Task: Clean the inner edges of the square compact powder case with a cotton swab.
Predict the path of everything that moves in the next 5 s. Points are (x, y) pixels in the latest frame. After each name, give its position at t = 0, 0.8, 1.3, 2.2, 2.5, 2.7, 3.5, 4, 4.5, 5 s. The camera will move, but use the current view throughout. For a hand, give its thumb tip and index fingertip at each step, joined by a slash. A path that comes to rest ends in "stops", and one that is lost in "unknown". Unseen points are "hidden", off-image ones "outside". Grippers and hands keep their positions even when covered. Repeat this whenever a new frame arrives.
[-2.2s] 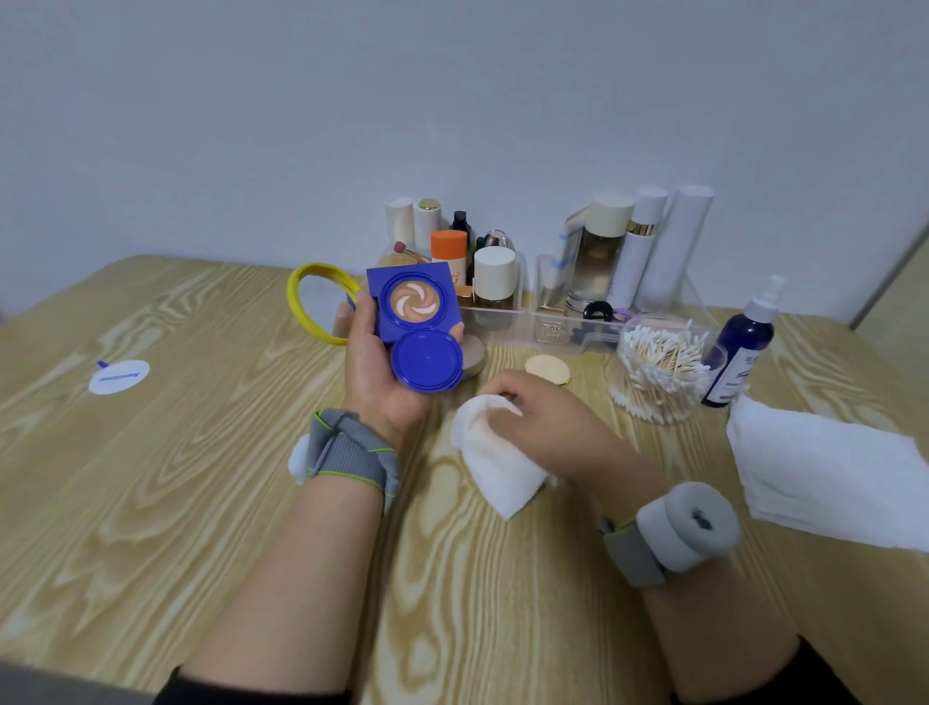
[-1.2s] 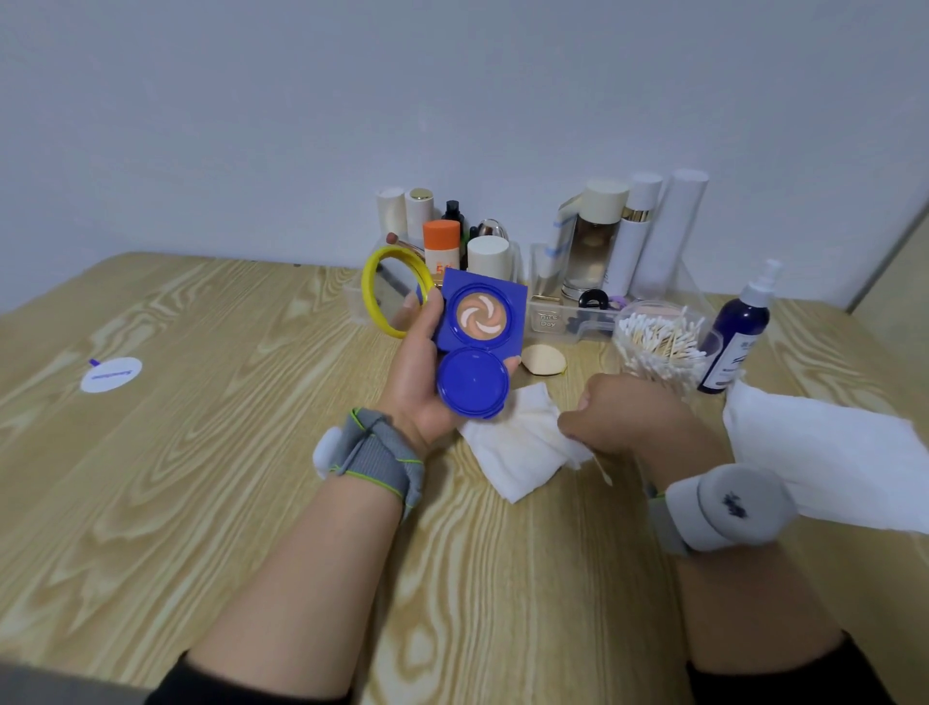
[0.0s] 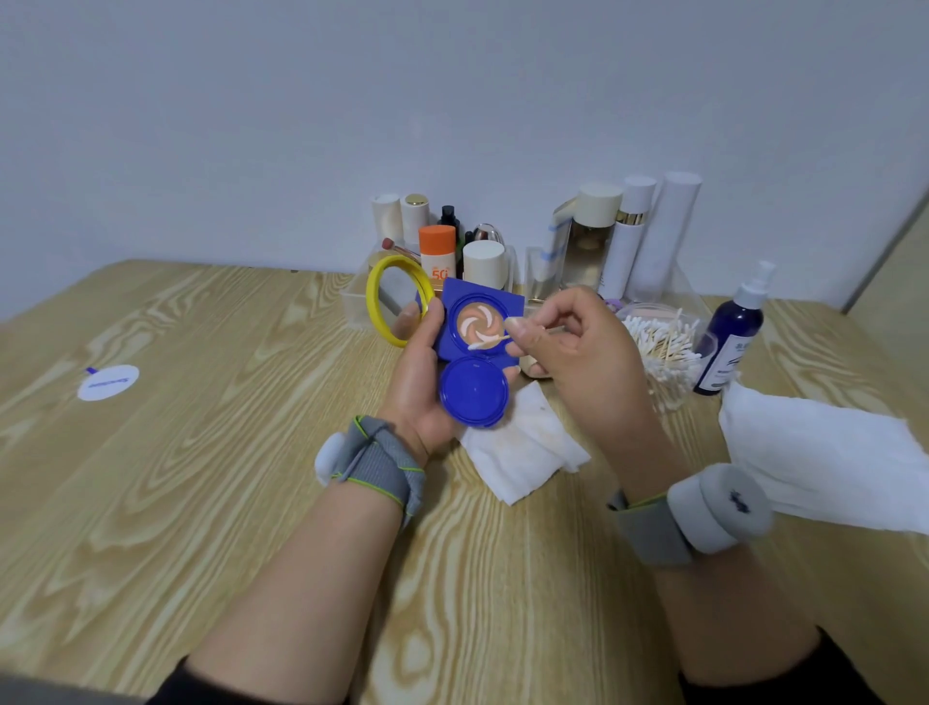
blue square compact case with yellow lid: (480, 326) (491, 326) (505, 332) stops
cotton swab: (502, 339) (526, 322) (530, 324) (530, 323) (529, 319) (520, 324) (514, 330) (506, 334) stops
left hand: (442, 303)/(501, 314) (458, 303)/(507, 312) (474, 307)/(523, 320) stops
right hand: (512, 318)/(535, 327) (525, 324)/(517, 314) (535, 326)/(523, 315) (534, 325)/(522, 316) (535, 320)/(524, 311) (524, 325)/(512, 316) (521, 326)/(508, 312) (513, 328)/(498, 316) stops

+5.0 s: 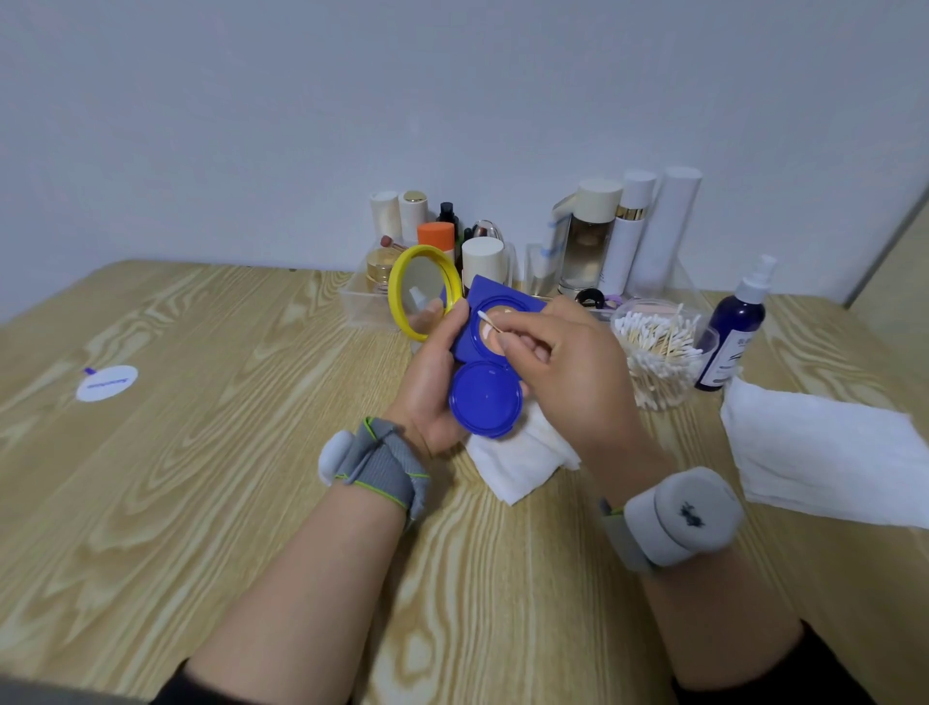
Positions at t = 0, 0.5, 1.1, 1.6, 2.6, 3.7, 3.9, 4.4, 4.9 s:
blue square compact case with yellow lid: (499, 331) (505, 337) (498, 338) (495, 335) (485, 328) (481, 324) (479, 324) (481, 328) (487, 327)
cotton swab: (504, 333) (527, 327) (505, 344) (502, 345) (502, 356) (506, 356) (526, 355) (536, 352) (544, 339)
left hand: (472, 306)/(524, 323) (481, 307)/(523, 324) (475, 306)/(517, 322) (471, 305)/(511, 322) (458, 303)/(491, 316) (452, 299)/(490, 312) (449, 298)/(486, 310) (451, 298)/(490, 313) (458, 298)/(496, 312)
right hand: (506, 329)/(494, 315) (534, 322)/(517, 311) (510, 338)/(487, 326) (503, 342)/(487, 330) (503, 356)/(482, 345) (509, 351)/(487, 344) (526, 347)/(505, 345) (539, 343)/(516, 342) (550, 330)/(532, 326)

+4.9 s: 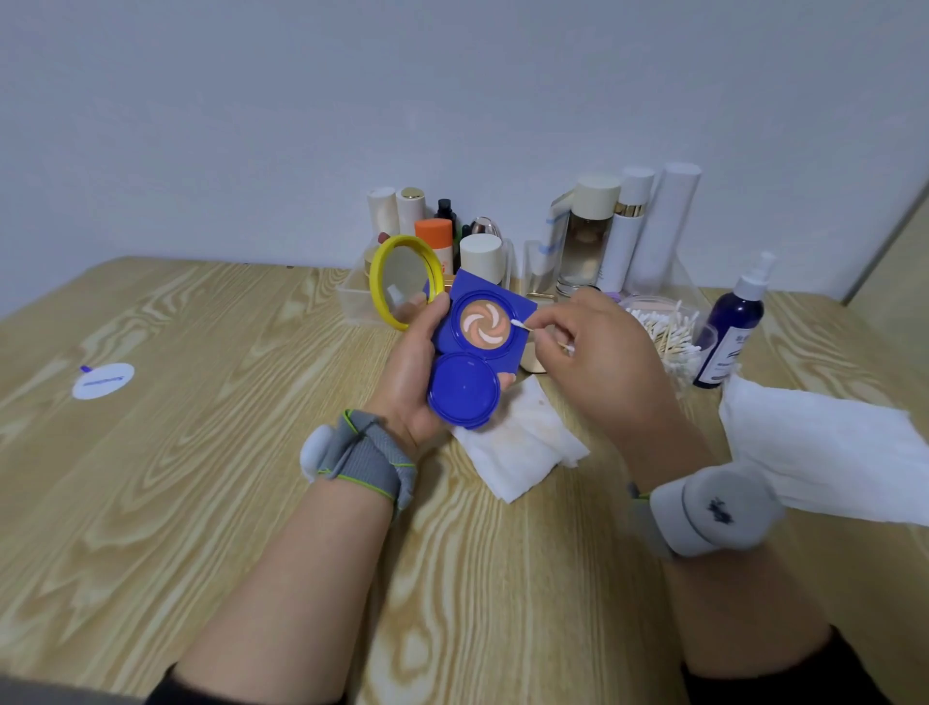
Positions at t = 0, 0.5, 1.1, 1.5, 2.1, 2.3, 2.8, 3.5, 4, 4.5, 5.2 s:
blue square compact case with yellow lid: (485, 324) (500, 336) (505, 340) (488, 326) (447, 303) (440, 300) (440, 301) (460, 306) (450, 305) (460, 305) (450, 301)
cotton swab: (541, 336) (541, 328) (527, 330) (541, 337) (520, 310) (492, 329) (479, 338) (487, 328) (493, 332) (487, 328) (454, 352)
left hand: (455, 295)/(494, 309) (477, 303)/(513, 320) (481, 305)/(520, 323) (461, 296)/(498, 310) (411, 285)/(458, 286) (405, 285)/(448, 284) (406, 287)/(450, 286) (429, 291)/(474, 297) (416, 288)/(462, 289) (426, 288)/(470, 291) (421, 289)/(466, 298)
right hand: (548, 327)/(529, 323) (541, 321)/(527, 317) (527, 321)/(516, 317) (549, 331)/(533, 326) (516, 315)/(500, 310) (489, 330)/(492, 329) (474, 340)/(478, 339) (482, 329)/(481, 326) (496, 333)/(489, 335) (486, 327)/(480, 323) (456, 354)/(449, 353)

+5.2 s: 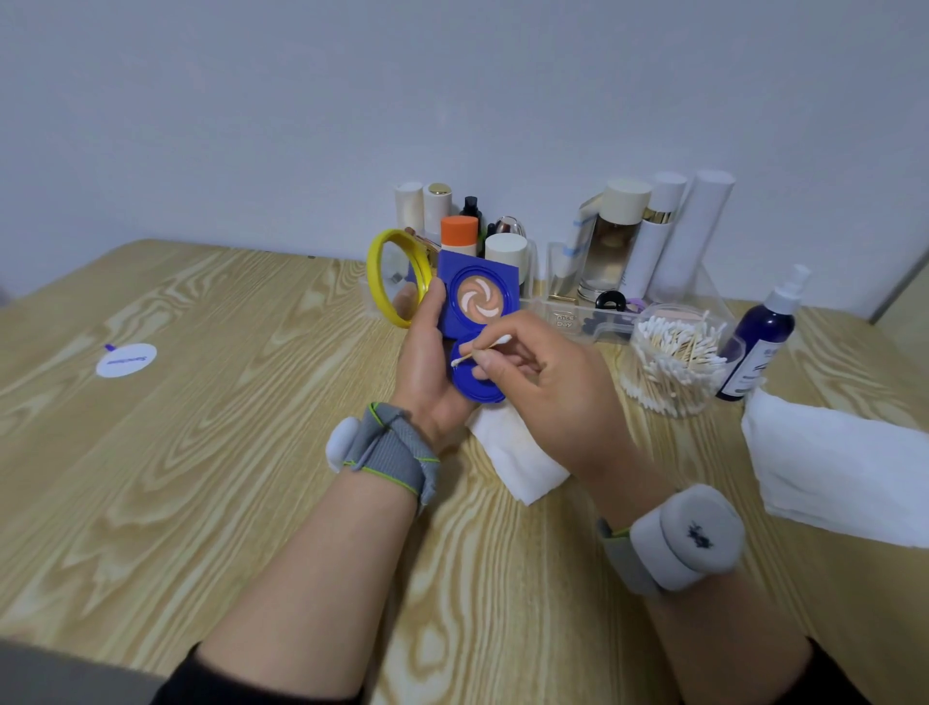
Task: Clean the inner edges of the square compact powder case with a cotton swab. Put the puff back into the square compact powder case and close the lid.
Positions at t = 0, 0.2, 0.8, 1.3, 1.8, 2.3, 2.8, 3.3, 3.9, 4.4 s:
blue square compact case with yellow lid: (479, 299) (472, 298) (464, 298) (476, 303) (499, 315) (460, 309) (474, 310) (468, 306) (495, 324) (526, 342)
cotton swab: (482, 350) (479, 357) (497, 363) (523, 341) (516, 331) (558, 353) (578, 393) hidden hidden hidden
left hand: (449, 285)/(497, 297) (439, 282)/(491, 286) (431, 281)/(480, 286) (445, 283)/(487, 284) (470, 296)/(517, 310) (429, 290)/(465, 291) (442, 291)/(478, 294) (431, 291)/(486, 292) (465, 298)/(499, 302) (496, 303)/(533, 311)
right hand: (484, 352)/(478, 351) (479, 359)/(475, 357) (497, 368)/(496, 363) (521, 343)/(525, 345) (514, 328)/(510, 323) (561, 360)/(567, 358) (600, 385)/(592, 382) (479, 392)/(479, 352) (533, 319)/(522, 306) (558, 319)/(554, 297)

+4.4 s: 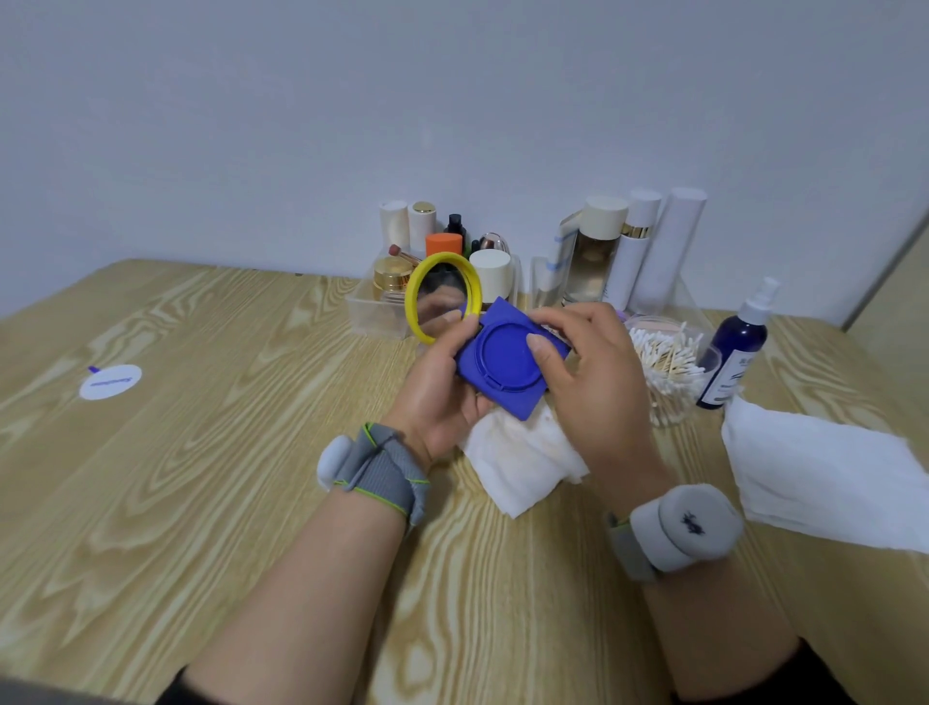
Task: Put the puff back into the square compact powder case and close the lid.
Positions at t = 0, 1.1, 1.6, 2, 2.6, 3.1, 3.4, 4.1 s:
blue square compact case with yellow lid: (509, 356) (476, 352) (474, 351) (474, 352) (490, 355) (499, 353) (500, 355) (491, 359)
round beige powder puff: (539, 372) (539, 372) (538, 378) (544, 352) (491, 346) (499, 343) (502, 345) hidden
left hand: (479, 319)/(515, 325) (469, 322)/(479, 327) (440, 315)/(459, 322) (439, 321)/(450, 326) (448, 321)/(471, 328) (465, 323)/(465, 315) (488, 304)/(491, 286) (482, 329)/(485, 334)
right hand: (539, 333)/(535, 312) (552, 354)/(546, 334) (538, 387)/(544, 381) (555, 348)/(549, 339) (505, 353)/(497, 333) (516, 339)/(527, 306) (520, 336)/(528, 316) (515, 385)/(491, 314)

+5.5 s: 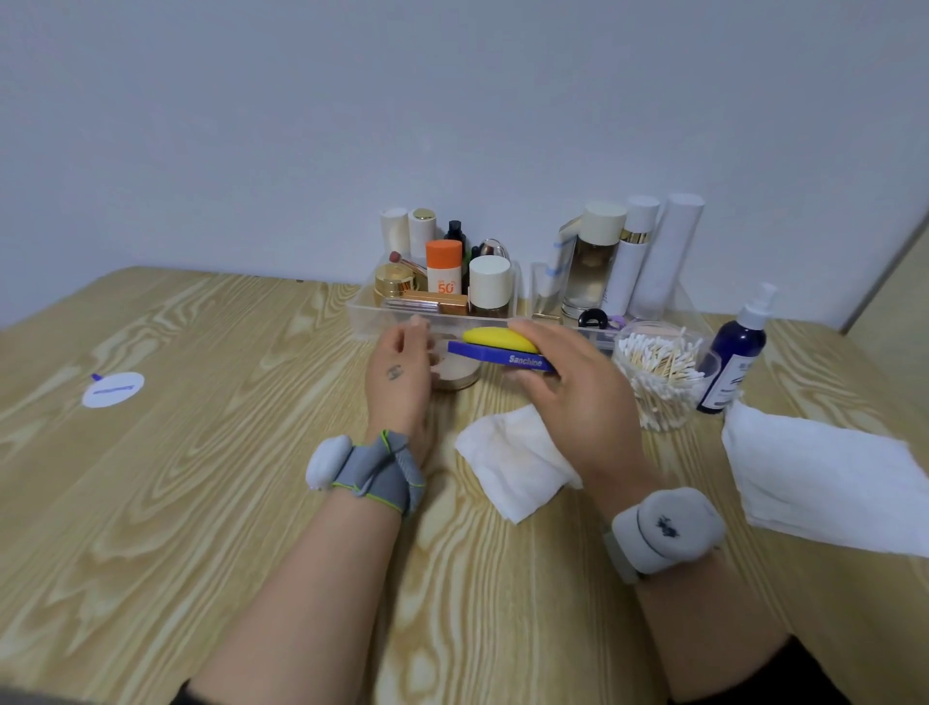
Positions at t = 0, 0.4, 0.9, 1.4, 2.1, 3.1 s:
blue square compact case with yellow lid: (502, 350) (485, 333) (459, 359) stops
cotton swab: hidden hidden hidden hidden (568, 418) (578, 438)
left hand: (414, 314)/(434, 330) (416, 325)/(440, 358) (426, 332)/(446, 355) (442, 345)/(427, 328) (529, 403)/(499, 400) (515, 421)/(514, 420)
right hand: (514, 368)/(517, 318) (495, 348)/(496, 305) (466, 386)/(458, 343) (502, 362)/(500, 326) (582, 427)/(590, 428) (602, 448)/(598, 433)

